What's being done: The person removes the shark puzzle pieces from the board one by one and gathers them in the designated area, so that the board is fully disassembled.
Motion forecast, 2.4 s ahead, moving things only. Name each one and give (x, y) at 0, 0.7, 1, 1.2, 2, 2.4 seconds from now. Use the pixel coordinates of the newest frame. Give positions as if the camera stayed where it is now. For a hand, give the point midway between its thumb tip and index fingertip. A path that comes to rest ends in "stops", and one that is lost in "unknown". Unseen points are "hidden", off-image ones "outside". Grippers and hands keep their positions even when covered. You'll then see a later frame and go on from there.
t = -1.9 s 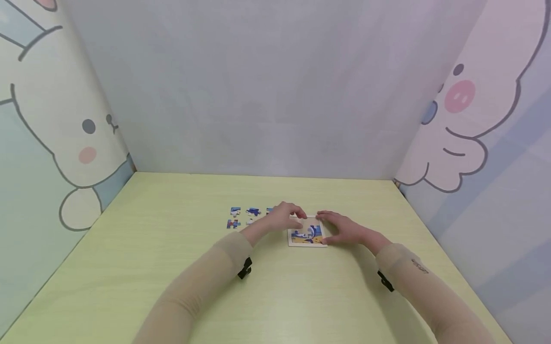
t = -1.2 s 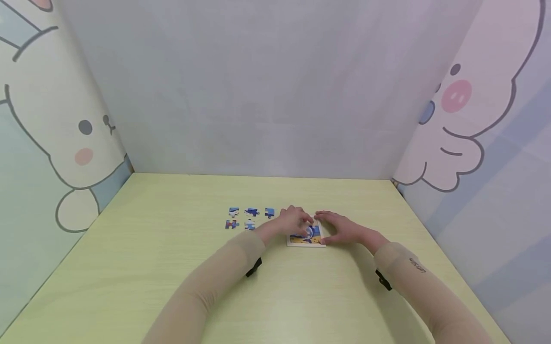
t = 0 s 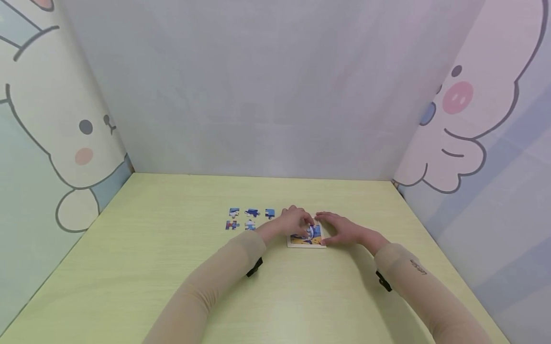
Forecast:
blue and white edge puzzle piece: (315, 230) (316, 229) (316, 228) (315, 225) (296, 219) (281, 220)
left hand: (313, 232) (315, 229) (314, 226) (313, 224) (294, 218) (279, 220)

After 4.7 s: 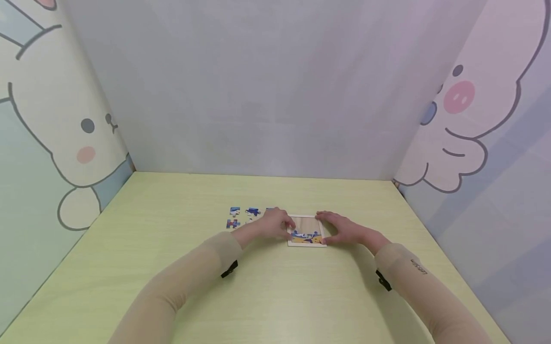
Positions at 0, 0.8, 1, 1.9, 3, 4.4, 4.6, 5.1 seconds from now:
blue and sandy yellow corner puzzle piece: (296, 238) (296, 237) (296, 237) (296, 236) (292, 229) (245, 230) (238, 231) (231, 238)
left hand: (294, 237) (296, 240) (296, 239) (296, 239) (291, 226) (241, 225) (234, 227) (227, 232)

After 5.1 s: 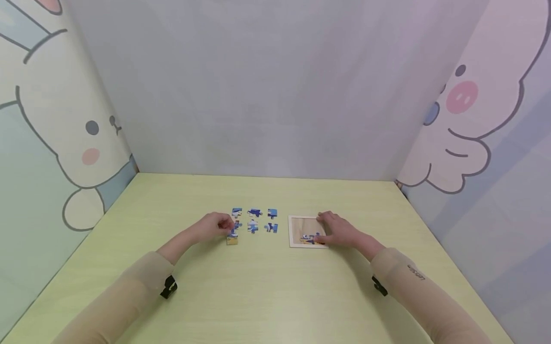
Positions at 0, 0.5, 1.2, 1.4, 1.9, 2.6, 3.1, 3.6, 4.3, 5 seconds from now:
left hand: (229, 233) (233, 227) (274, 220) (284, 223) (305, 232) (307, 241) (307, 241) (306, 241) (307, 239) (300, 231)

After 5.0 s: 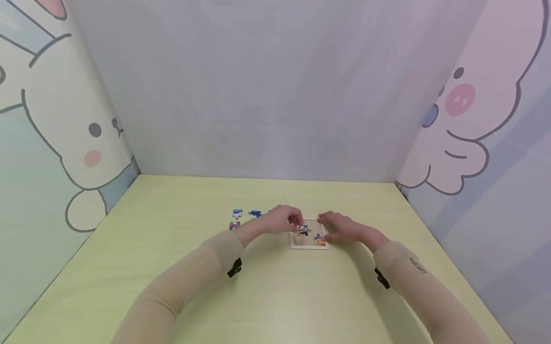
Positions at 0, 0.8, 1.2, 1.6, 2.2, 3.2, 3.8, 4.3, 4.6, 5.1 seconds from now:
dark blue and orange edge puzzle piece: (303, 231) (278, 226) (264, 231) (254, 239) stops
left hand: (300, 232) (275, 226) (259, 231) (249, 237) (250, 237) (295, 231) (311, 234) (318, 241) stops

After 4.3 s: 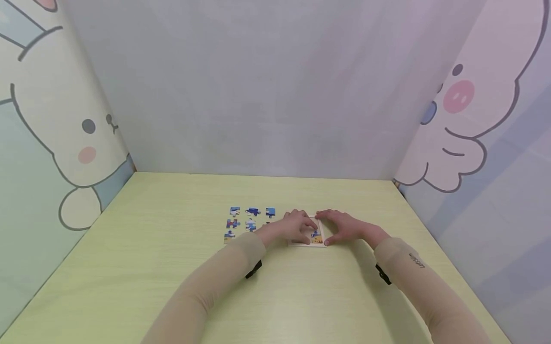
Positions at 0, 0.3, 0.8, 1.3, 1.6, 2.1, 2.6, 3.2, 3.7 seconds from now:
orange and blue corner puzzle piece: (316, 237) (316, 237) (316, 237) (317, 237) (316, 236) (311, 232) (295, 233) (275, 235) (270, 239)
left hand: (316, 239) (316, 240) (316, 237) (316, 236) (316, 234) (310, 229) (294, 230) (273, 233) (268, 237)

